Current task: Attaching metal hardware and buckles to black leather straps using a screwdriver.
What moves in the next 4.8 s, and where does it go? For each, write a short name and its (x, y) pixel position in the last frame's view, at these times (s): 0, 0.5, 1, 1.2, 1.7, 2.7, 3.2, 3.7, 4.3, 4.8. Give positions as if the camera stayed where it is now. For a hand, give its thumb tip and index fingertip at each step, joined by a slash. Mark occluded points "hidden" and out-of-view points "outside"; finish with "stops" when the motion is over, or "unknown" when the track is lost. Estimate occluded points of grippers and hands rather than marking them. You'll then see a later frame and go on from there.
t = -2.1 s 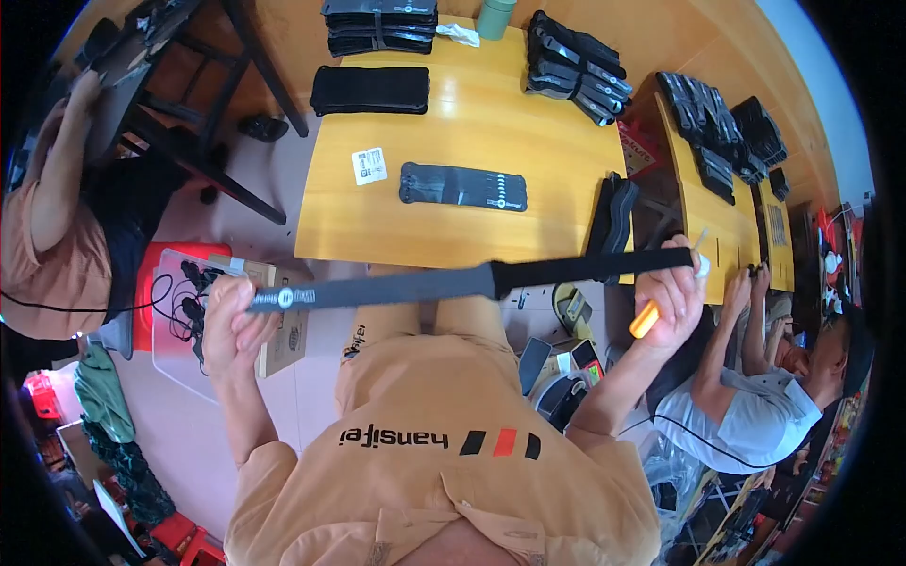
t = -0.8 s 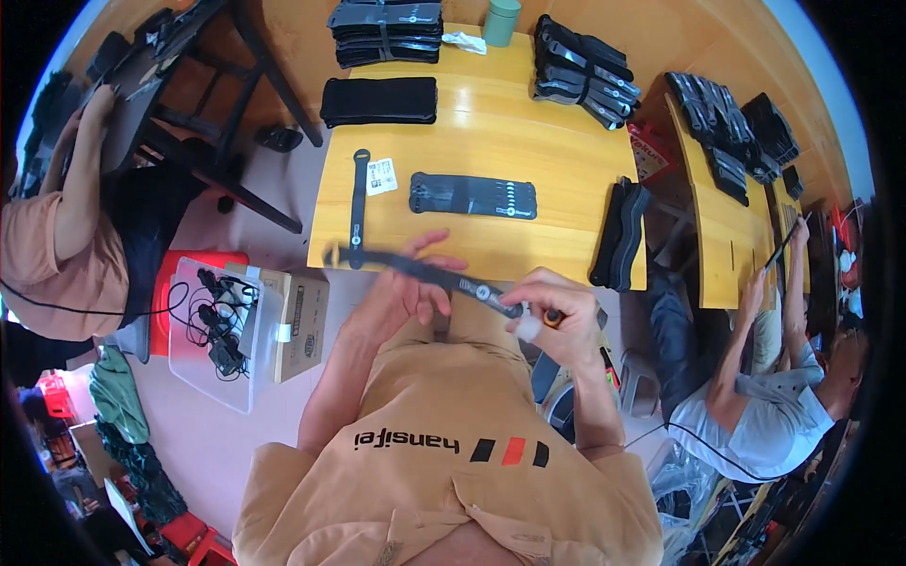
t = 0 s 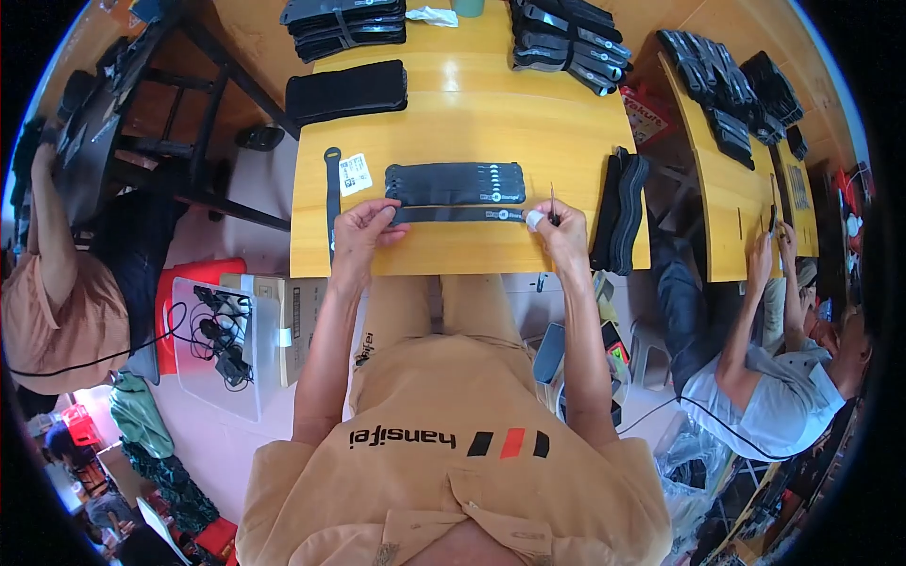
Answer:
orange-handled screwdriver: (553, 215) (546, 202) (546, 202) (544, 201) (544, 201) (541, 200) (540, 194) (562, 162) (514, 143) (490, 200)
left hand: (394, 209)/(397, 203) (395, 202)/(393, 199) (396, 201)/(392, 198) (396, 200)/(392, 197) (394, 199)/(388, 199) (394, 197)/(389, 200) (394, 195)/(385, 198) (417, 181)/(397, 157) (450, 195)/(418, 154) (338, 236)/(320, 228)
right hand: (526, 215)/(529, 219) (523, 201)/(527, 207) (524, 200)/(527, 203) (524, 200)/(527, 203) (522, 200)/(526, 203) (522, 198)/(527, 203) (521, 197)/(530, 199) (555, 161)/(556, 160) (513, 151)/(516, 142) (519, 186)/(513, 176)

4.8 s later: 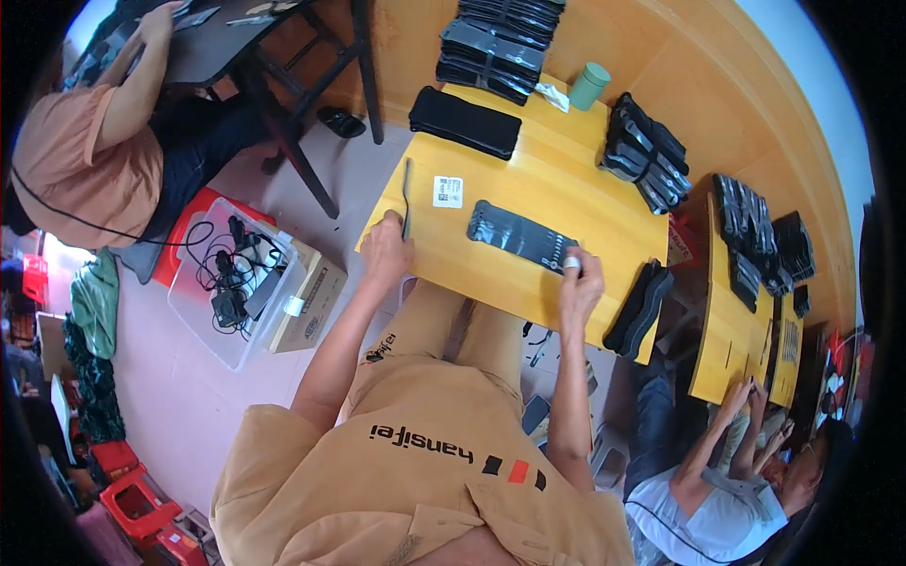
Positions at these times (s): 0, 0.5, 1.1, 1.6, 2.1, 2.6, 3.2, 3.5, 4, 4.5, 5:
orange-handled screwdriver: (552, 261) (508, 315) (534, 303) (533, 305) (537, 322) (534, 319) (531, 297) (524, 293) (519, 296) (512, 302) (516, 306)
black strap with white logo: (406, 209) (467, 217) (475, 207) (474, 206) (470, 207) (460, 218) (454, 216) (455, 219) (453, 215) (457, 226) (477, 213)
left hand: (408, 237)/(395, 222) (492, 256)/(497, 252) (509, 234)/(513, 237) (511, 237)/(516, 236) (522, 254)/(524, 240) (527, 263)/(519, 246) (528, 269)/(516, 253) (523, 271)/(512, 257) (519, 269)/(509, 259) (511, 275)/(502, 268) (503, 252)/(502, 282)
right hand: (576, 260)/(574, 250) (504, 280)/(505, 271) (537, 305)/(537, 261) (535, 304)/(532, 263) (537, 306)/(540, 263) (534, 305)/(533, 297) (539, 315)/(538, 296) (532, 312)/(533, 297) (522, 304)/(523, 298) (521, 309)/(522, 293) (527, 317)/(513, 279)

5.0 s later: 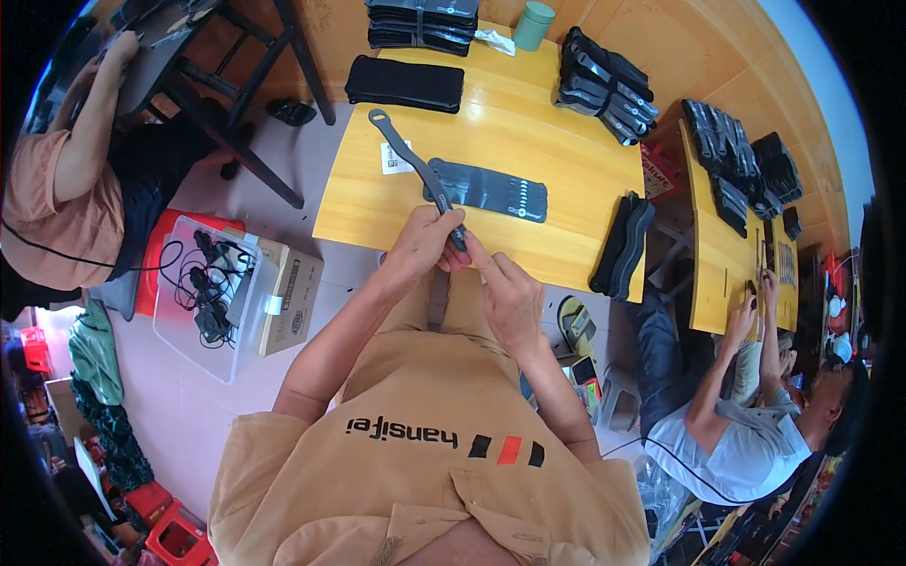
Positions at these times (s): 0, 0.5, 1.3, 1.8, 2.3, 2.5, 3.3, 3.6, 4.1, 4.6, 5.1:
orange-handled screwdriver: (485, 262) (490, 266) (511, 327) hidden hidden hidden (479, 293) (459, 265) (465, 259) (487, 270) (487, 263)
black strap with white logo: (425, 173) (421, 178) (427, 188) (428, 173) (428, 175) (433, 172) (400, 185) (400, 194) (419, 181) stops
left hand: (461, 208)/(466, 240) (479, 251)/(467, 255) (471, 263)/(459, 262) (461, 252)/(452, 242) (458, 249)/(454, 242) (459, 250)/(456, 242) (438, 246)/(427, 251) (436, 249)/(427, 251) (439, 252)/(432, 254) (437, 256)/(431, 262) (459, 249)/(442, 257)
right hand: (499, 272)/(476, 235) (491, 274)/(477, 240) (493, 282)/(473, 252) (484, 282)/(469, 239) (484, 282)/(470, 234) (484, 286)/(472, 235) (470, 278)/(450, 240) (470, 280)/(449, 243) (469, 266)/(454, 237) (467, 260)/(460, 241) (462, 252)/(467, 250)

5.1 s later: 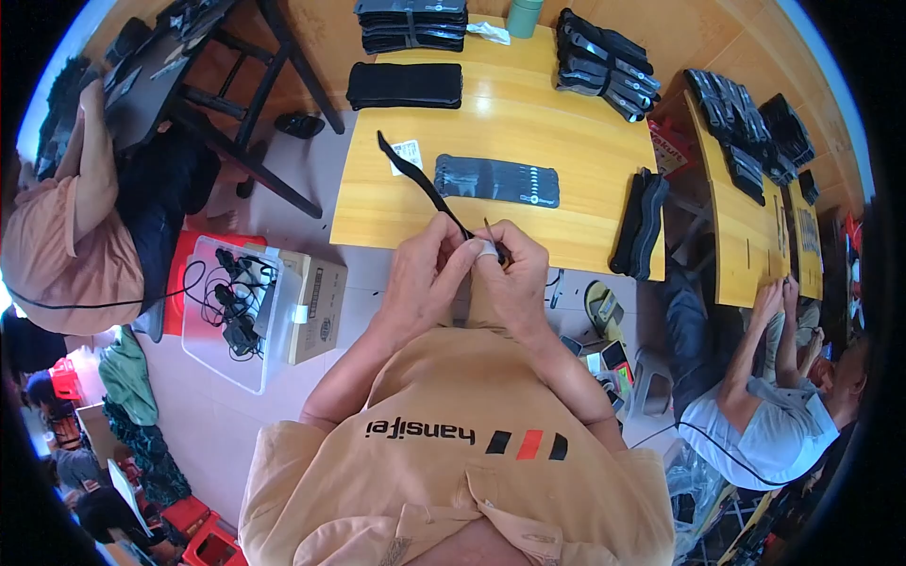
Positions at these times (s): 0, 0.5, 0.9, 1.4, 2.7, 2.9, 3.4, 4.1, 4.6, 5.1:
orange-handled screwdriver: (498, 253) (497, 237) (501, 239) (507, 242) (654, 283) (647, 286) (616, 280) (576, 271) (571, 280) (582, 228)
black strap with white logo: (426, 185) (440, 186) (469, 221) (479, 230) (311, 118) (366, 187) stops
black strap with white logo: hidden hidden hidden hidden (630, 225) (638, 242) (627, 213) (454, 234) (482, 235) (496, 214)
left hand: (468, 242)/(453, 252) (462, 234)/(455, 248) (467, 272)/(453, 295) (488, 254)/(463, 278) (268, 182)/(289, 180) (332, 230)/(353, 225) (359, 241)/(335, 226) (470, 208)/(492, 218) (456, 211)/(477, 221) (435, 200)/(440, 197)
right hand: (473, 245)/(477, 243) (475, 249)/(472, 250) (472, 289)/(481, 299) (501, 253)/(496, 278) (711, 241)/(699, 261) (697, 244)/(685, 263) (625, 261)/(627, 255) (555, 257)/(549, 240) (554, 244)/(550, 248) (561, 219)/(558, 225)

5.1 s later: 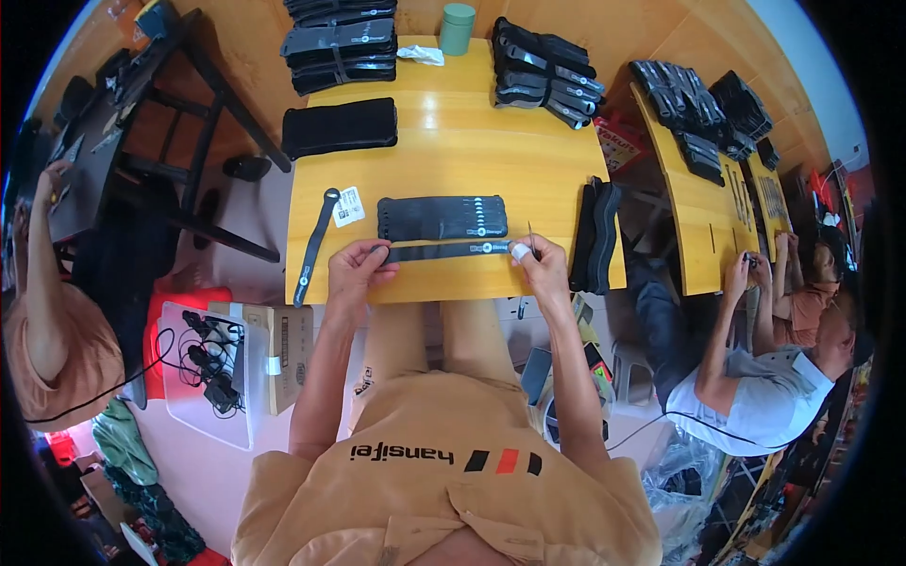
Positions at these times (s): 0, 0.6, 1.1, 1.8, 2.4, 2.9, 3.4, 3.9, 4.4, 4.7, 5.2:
orange-handled screwdriver: (535, 252) (526, 239) (525, 237) (523, 237) (521, 235) (519, 231) (531, 227) (539, 229) (467, 337) (506, 280) (527, 243)
black strap with white logo: (316, 243) (316, 243) (316, 243) (316, 243) (316, 243) (316, 243) (316, 243) (310, 263) (374, 270) (420, 271) (445, 242)
left hand: (382, 248)/(388, 242) (386, 235)/(386, 231) (387, 233)/(383, 231) (387, 234)/(381, 233) (387, 232)/(382, 234) (387, 232)/(380, 233) (383, 230)/(372, 230) (324, 259)/(315, 252) (379, 262)/(375, 258) (365, 256)/(373, 253) (386, 238)/(384, 235)
right hand: (513, 246)/(511, 252) (508, 236)/(510, 241) (509, 236)/(512, 239) (509, 235)/(512, 240) (510, 235)/(512, 237) (508, 233)/(513, 238) (511, 227)/(513, 229) (522, 229)/(519, 228) (436, 296)/(430, 295) (481, 276)/(479, 277) (505, 243)/(506, 245)

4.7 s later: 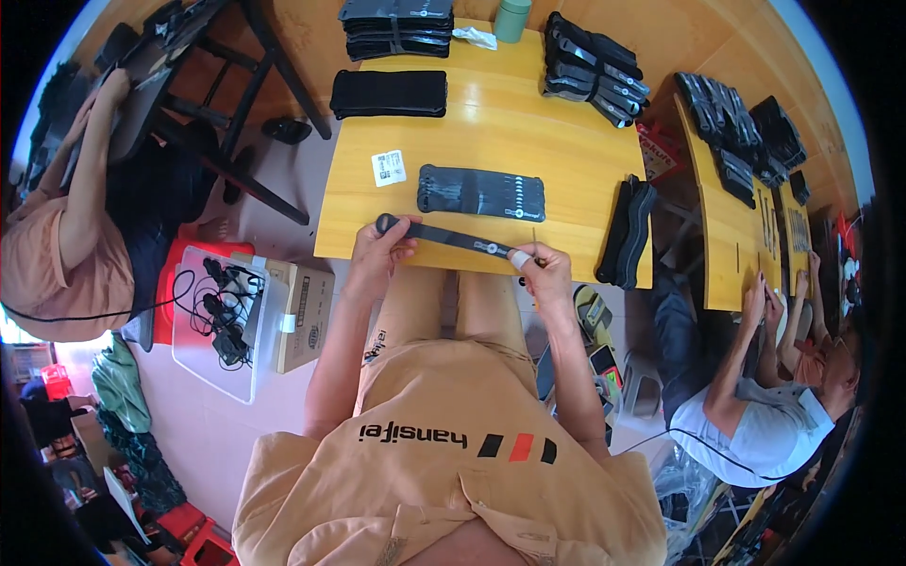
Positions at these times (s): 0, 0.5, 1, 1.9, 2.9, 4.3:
orange-handled screwdriver: (537, 260) (560, 230) (561, 223) (560, 222) (581, 208) (578, 212)
black strap with white logo: (453, 239) (480, 217) (482, 216) (480, 216) (484, 214) (488, 224)
left hand: (401, 217)/(408, 216) (422, 205)/(421, 202) (425, 205)/(418, 202) (424, 204)/(416, 203) (422, 176)/(408, 181) (440, 173)/(428, 187)
right hand: (512, 253)/(510, 254) (539, 227)/(539, 229) (542, 222)/(544, 225) (541, 222)/(543, 223) (570, 206)/(579, 185) (567, 213)/(572, 191)

